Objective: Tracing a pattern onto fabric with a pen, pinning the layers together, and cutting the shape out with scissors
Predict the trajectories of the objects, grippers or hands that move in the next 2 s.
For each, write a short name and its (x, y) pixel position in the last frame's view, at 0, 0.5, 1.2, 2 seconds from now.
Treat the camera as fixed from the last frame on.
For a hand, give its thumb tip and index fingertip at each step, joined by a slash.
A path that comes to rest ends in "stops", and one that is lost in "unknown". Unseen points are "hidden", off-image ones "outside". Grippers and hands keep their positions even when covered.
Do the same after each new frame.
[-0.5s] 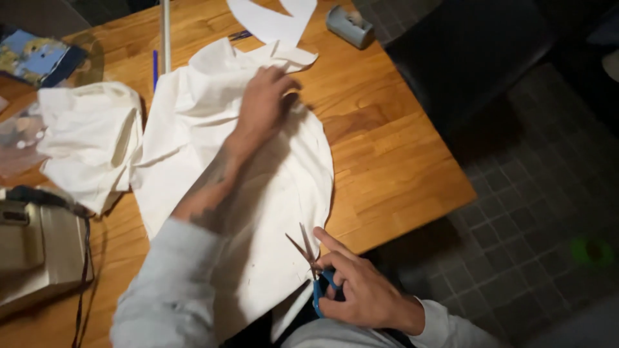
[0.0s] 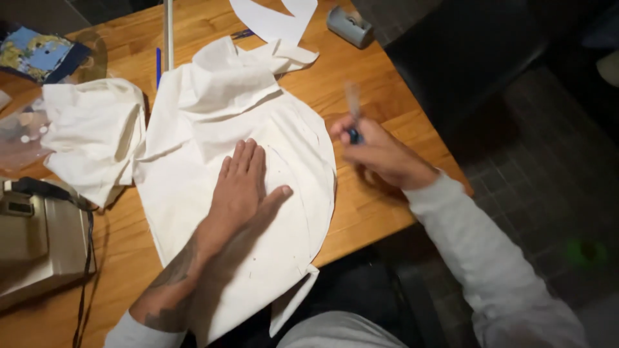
blue-handled scissors: (353, 124) (309, 104) (326, 135) (348, 313)
left hand: (290, 189)/(261, 151) (295, 199)/(257, 155) (302, 216)/(262, 167) (306, 287)/(310, 273)
right hand: (344, 160)/(334, 136) (302, 124)/(312, 123) (318, 149)/(319, 143) (359, 335)/(343, 319)

